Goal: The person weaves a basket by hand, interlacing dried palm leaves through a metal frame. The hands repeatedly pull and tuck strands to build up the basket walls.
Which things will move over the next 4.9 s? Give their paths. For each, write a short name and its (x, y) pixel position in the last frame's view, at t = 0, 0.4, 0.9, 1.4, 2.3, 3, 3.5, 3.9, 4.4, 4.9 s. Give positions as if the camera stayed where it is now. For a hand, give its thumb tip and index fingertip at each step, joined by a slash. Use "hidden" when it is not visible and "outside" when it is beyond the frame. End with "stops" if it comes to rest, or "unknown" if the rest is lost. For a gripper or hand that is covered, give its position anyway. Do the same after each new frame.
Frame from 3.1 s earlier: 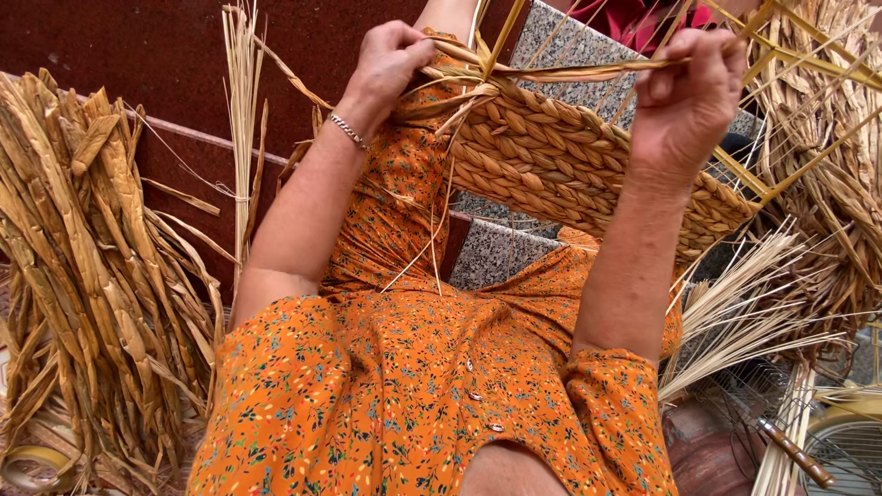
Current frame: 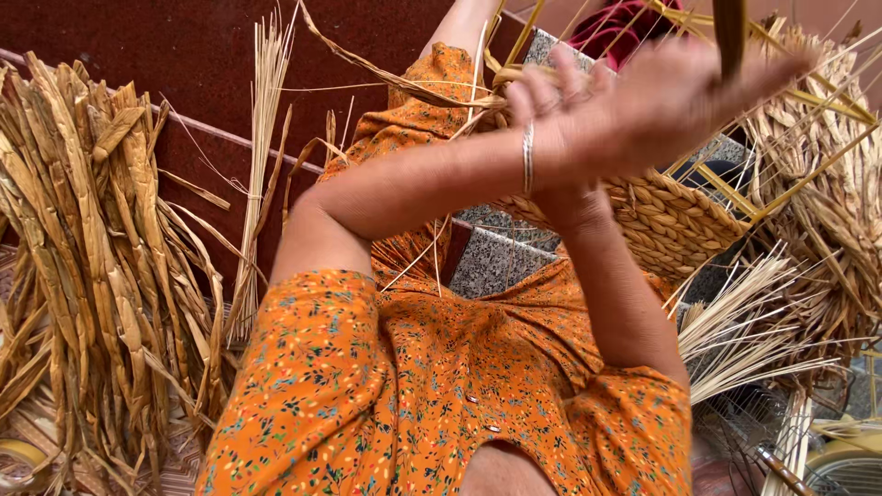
woven basket on yellow metal frame: (627, 193) (582, 165) (587, 163) (609, 171) (612, 161) (598, 154) (598, 149) (593, 154) (606, 157) (624, 173)
dried palm weaving strand: (728, 48) (595, 163) (579, 117) (528, 80) (514, 149) (544, 161) (515, 161) (503, 184) (509, 197) (504, 204)
right hand: (530, 107)/(534, 86) (633, 125)/(650, 138) (656, 170)/(672, 168) (525, 97)/(538, 67) (533, 87)/(540, 97) (530, 84)/(519, 59) (543, 59)/(551, 58) (557, 81)/(598, 85) (626, 174)/(642, 174) (531, 87)/(538, 91)

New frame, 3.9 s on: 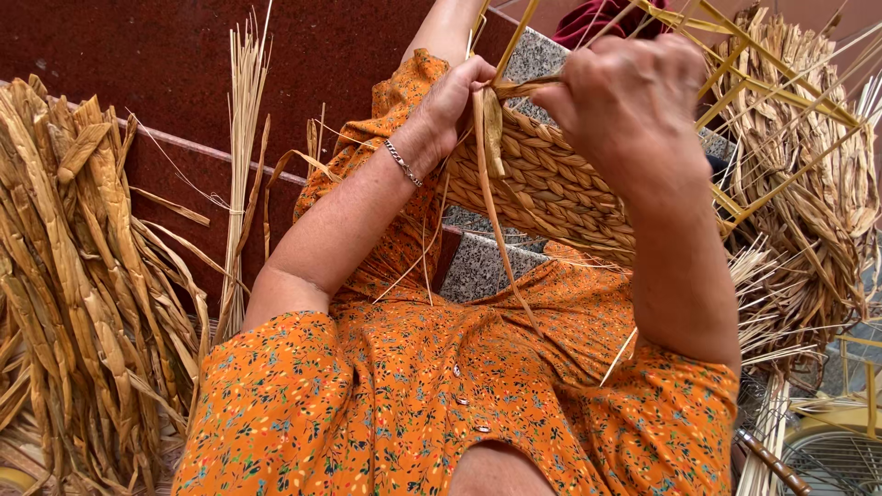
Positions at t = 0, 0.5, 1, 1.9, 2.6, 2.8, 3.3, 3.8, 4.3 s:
woven basket on yellow metal frame: (579, 158) (593, 161) (611, 178) (615, 174) (614, 173) (615, 176) (613, 178) (604, 178) (597, 177)
dried palm weaving strand: (489, 193) (496, 205) (492, 213) (518, 115) (536, 148) (525, 169) (541, 186) (577, 91) (591, 121)
left hand: (491, 74)/(494, 93) (505, 87)/(504, 98) (492, 70)/(500, 89) (502, 78)/(506, 92) (492, 68)/(500, 86) (492, 71)/(501, 90) (496, 87)/(513, 74) (525, 89)/(541, 87) (550, 82)/(534, 93)
right hand: (538, 93)/(581, 96) (613, 178)/(629, 176) (512, 96)/(520, 99) (529, 94)/(534, 84) (527, 94)/(523, 76) (519, 89)/(526, 86) (539, 120)/(544, 102) (618, 92)/(616, 92) (626, 142)/(634, 143)

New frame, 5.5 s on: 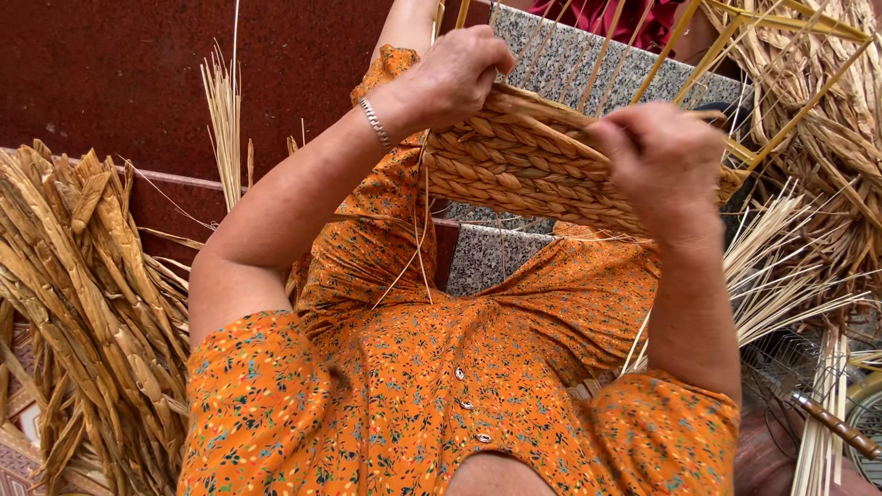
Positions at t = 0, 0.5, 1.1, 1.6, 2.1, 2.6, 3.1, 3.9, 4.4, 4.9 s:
woven basket on yellow metal frame: (579, 145) (576, 151) (593, 153) (601, 158) (646, 152) stops
dried palm weaving strand: (558, 135) (553, 191) (541, 157) (567, 180) (593, 159) stops
long dried palm strand: hidden hidden hidden hidden hidden hidden (179, 64) (609, 224) (638, 228) (694, 279)
left hand: (497, 69)/(502, 71) (515, 74)/(497, 79) (498, 54)/(495, 48) (515, 61)/(523, 21) (243, 46)/(233, 40) (199, 70)/(190, 64) (241, 59)/(232, 48) (596, 229)/(595, 221) (598, 233)/(576, 248) (550, 271)/(532, 266)
right hand: (578, 118)/(592, 126) (614, 99)/(627, 94) (551, 119)/(575, 122) (677, 224)/(672, 233) (664, 237)/(661, 237) (687, 229)/(684, 233) (683, 230)/(682, 229) (653, 227)/(635, 214) (708, 221)/(683, 215) outside

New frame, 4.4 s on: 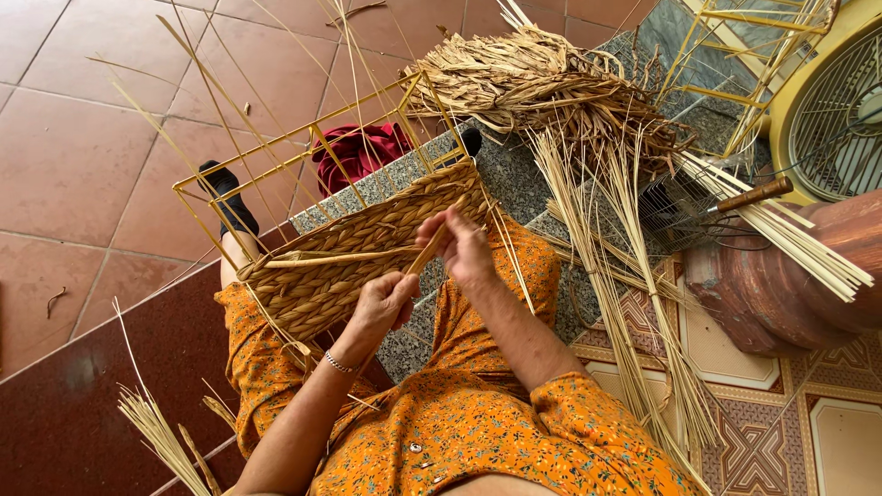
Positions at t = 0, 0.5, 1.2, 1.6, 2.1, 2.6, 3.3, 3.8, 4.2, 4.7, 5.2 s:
woven basket on yellow metal frame: (351, 229) (351, 229) (351, 229) (386, 237) (382, 234) (391, 233) (375, 240) (356, 231) (368, 216) (383, 223) (388, 220)
dried palm weaving strand: (342, 258) (342, 258) (342, 258) (336, 271) (367, 242) (326, 273) (323, 236) hidden hidden hidden hidden
long dried palm strand: (427, 252) (491, 240) (217, 270) (404, 231) (407, 224) (408, 222) (393, 189) (343, 230) (403, 217) (407, 229) (421, 223)
left hand: (412, 278)/(416, 297) (401, 330)/(397, 337) (222, 284)/(234, 281) (279, 260)/(268, 256) (282, 280)/(273, 284) (287, 256)/(287, 248) (309, 278)/(303, 252) (292, 255)/(279, 257) (298, 255)/(294, 265) (271, 252)/(276, 252) (283, 251)/(261, 225)
right hand: (453, 209)/(437, 221) (635, 116)/(610, 113) (438, 110)/(437, 109) (305, 243)/(312, 242) (290, 264)/(302, 257) (331, 281)/(340, 264) (318, 221)/(323, 218) (332, 222)/(332, 210) (311, 252)/(327, 235) (437, 209)/(447, 206) (446, 176)/(467, 160)

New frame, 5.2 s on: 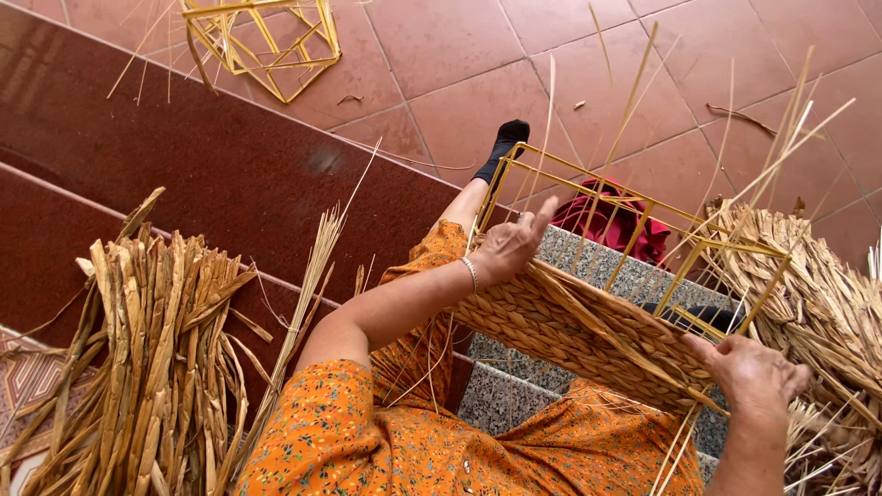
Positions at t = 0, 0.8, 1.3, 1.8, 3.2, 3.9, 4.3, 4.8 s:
woven basket on yellow metal frame: (604, 306) (597, 302) (607, 302) (606, 304) (580, 317) (588, 307) (594, 314) (587, 316)
long dried palm strand: (627, 344) (633, 356) (578, 266) (640, 305) (573, 271) (594, 308) stops
left hand: (528, 231)/(543, 203) (532, 258)/(548, 250) (553, 284)/(536, 274) (537, 256)/(533, 250) (546, 300)/(546, 285) (553, 258)/(549, 254) (566, 238)/(563, 236) (558, 236)/(563, 234)
right hand: (687, 346)/(716, 358) (551, 291)/(557, 290) (585, 267)/(599, 267) (542, 259)/(562, 260) (591, 272)/(594, 267) (579, 273)/(602, 273) (589, 289)/(605, 294) (595, 308)/(603, 310)

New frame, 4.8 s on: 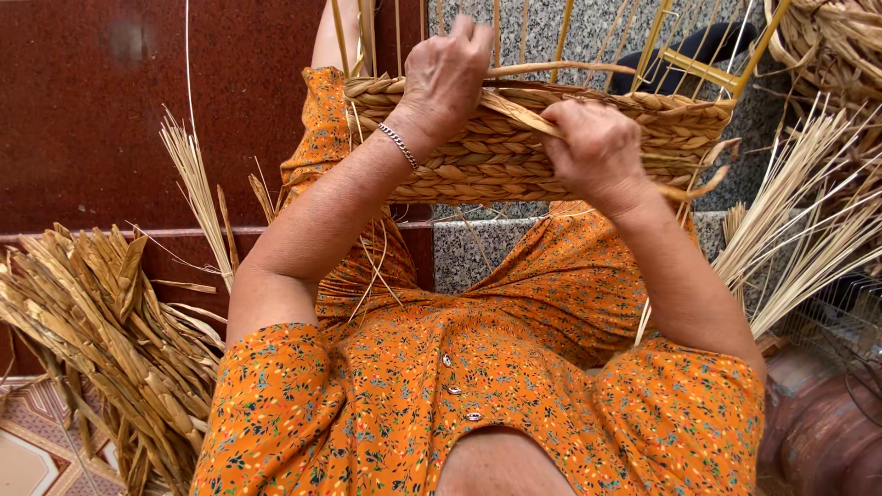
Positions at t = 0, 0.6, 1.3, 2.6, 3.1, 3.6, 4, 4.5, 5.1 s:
woven basket on yellow metal frame: (537, 131) (541, 135) (544, 134) (553, 130) (538, 130) (518, 118) (514, 108) (524, 103) (509, 110)
long dried palm strand: (537, 121) (560, 63) (643, 131) (619, 103) (630, 130) (592, 109) (597, 95) (610, 90) (598, 88)
dried palm strand: hidden hidden hidden hidden hidden hidden hidden (132, 256) (72, 234)
left hand: (468, 38)/(474, 31) (512, 121)/(486, 105) (496, 68)/(485, 64) (530, 75)/(527, 70) (507, 54)/(510, 47) unknown
right hand: (539, 121)/(549, 118) (614, 54)/(628, 45) (537, 79)/(560, 71) (571, 80)/(582, 60) (561, 92)/(590, 98) (667, 100)/(689, 119) (677, 105)/(684, 106) (654, 115)/(655, 121) (636, 112)/(640, 115)

